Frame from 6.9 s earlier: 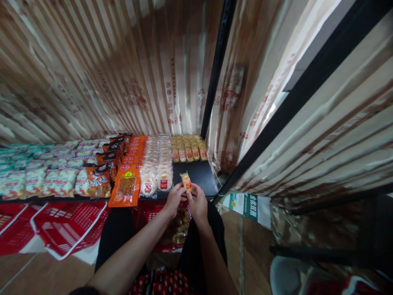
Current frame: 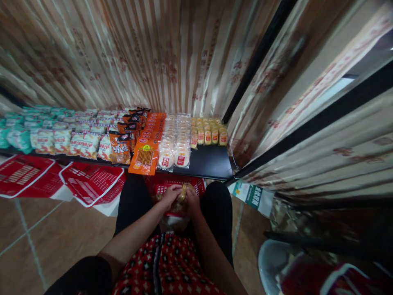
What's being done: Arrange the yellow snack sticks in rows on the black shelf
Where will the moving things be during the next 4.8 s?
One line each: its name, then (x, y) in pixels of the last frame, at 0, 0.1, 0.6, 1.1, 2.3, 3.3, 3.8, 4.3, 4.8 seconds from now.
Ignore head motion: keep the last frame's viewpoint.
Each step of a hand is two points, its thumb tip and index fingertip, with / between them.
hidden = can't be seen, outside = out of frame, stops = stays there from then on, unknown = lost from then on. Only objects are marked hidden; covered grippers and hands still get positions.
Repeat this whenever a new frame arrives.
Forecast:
yellow snack stick with red label: (182, 193) (184, 193) (192, 188) (202, 179) (206, 148) (203, 143) stops
left hand: (182, 191)/(183, 188) (183, 191)/(185, 187) (190, 190)/(192, 184) (196, 178)/(195, 167) (209, 152)/(209, 150) (205, 150)/(205, 146) (205, 151)/(205, 147) (207, 152)/(206, 148) (208, 163)/(210, 159)

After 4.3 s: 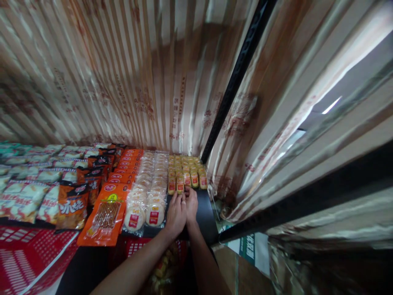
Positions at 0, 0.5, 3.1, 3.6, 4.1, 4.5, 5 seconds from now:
yellow snack stick with red label: hidden hidden (153, 261) (157, 262) (165, 262) (169, 257) (173, 253)
left hand: (183, 202)/(183, 195) (183, 222)/(187, 213) (148, 262)/(148, 267) (153, 268)/(152, 276) (162, 272)/(160, 274) (171, 269)/(170, 264) (172, 262)/(172, 255)
right hand: (185, 194)/(185, 188) (187, 213)/(185, 204) (160, 252)/(157, 252) (162, 254)/(166, 247) (168, 253)/(171, 246) (175, 253)/(175, 244) (181, 247)/(181, 240)

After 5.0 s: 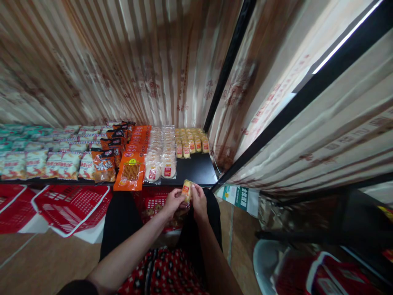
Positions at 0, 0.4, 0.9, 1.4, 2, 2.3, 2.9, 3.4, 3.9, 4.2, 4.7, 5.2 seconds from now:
yellow snack stick with red label: (186, 191) (188, 189) (189, 186) (193, 178) (198, 167) (198, 162) (197, 151) (194, 150) stops
left hand: (186, 196)/(185, 193) (182, 192)/(182, 183) (184, 180)/(186, 175) (186, 178)/(189, 170) (195, 177)/(197, 166) (195, 170)/(197, 161) (196, 161)/(198, 153) (194, 160)/(196, 153) (193, 161)/(198, 155) (193, 161)/(198, 154) (194, 162)/(198, 156) (193, 168)/(198, 164)
right hand: (192, 185)/(191, 184) (196, 186)/(193, 183) (193, 188)/(193, 187) (195, 180)/(195, 178) (201, 169)/(200, 168) (201, 164)/(200, 163) (200, 154)/(199, 153) (198, 153)/(197, 152) (197, 155)/(197, 152) (197, 156)/(196, 152) (198, 157)/(196, 154) (199, 162)/(196, 159)

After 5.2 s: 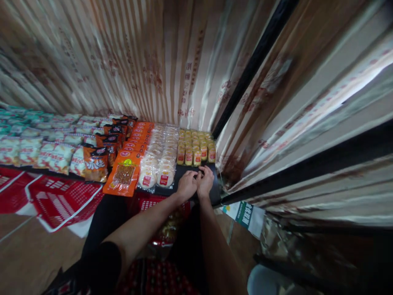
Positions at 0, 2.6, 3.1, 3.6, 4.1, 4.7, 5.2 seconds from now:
yellow snack stick with red label: hidden hidden (151, 213) (152, 212) (168, 209) (161, 219) (170, 213)

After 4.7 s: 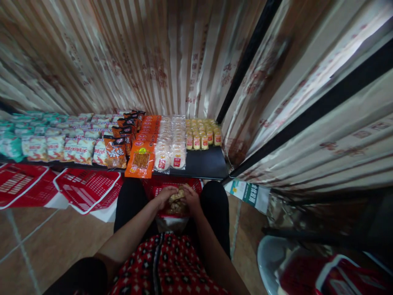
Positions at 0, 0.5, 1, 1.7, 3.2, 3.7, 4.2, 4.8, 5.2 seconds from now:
yellow snack stick with red label: (178, 195) (187, 188) (194, 185) (196, 178) (217, 151) (219, 146) (217, 142) (214, 141) (213, 141)
left hand: (180, 191)/(179, 191) (182, 184)/(184, 183) (191, 180)/(192, 179) (198, 174)/(195, 174) (217, 158)/(218, 151) (219, 154)/(222, 147) (220, 151)/(218, 143) (216, 149)/(217, 143) (214, 149)/(214, 144)
right hand: (183, 191)/(182, 187) (194, 186)/(192, 186) (200, 182)/(197, 185) (204, 178)/(197, 183) (218, 157)/(222, 153) (217, 153)/(220, 147) (217, 149)/(220, 142) stops

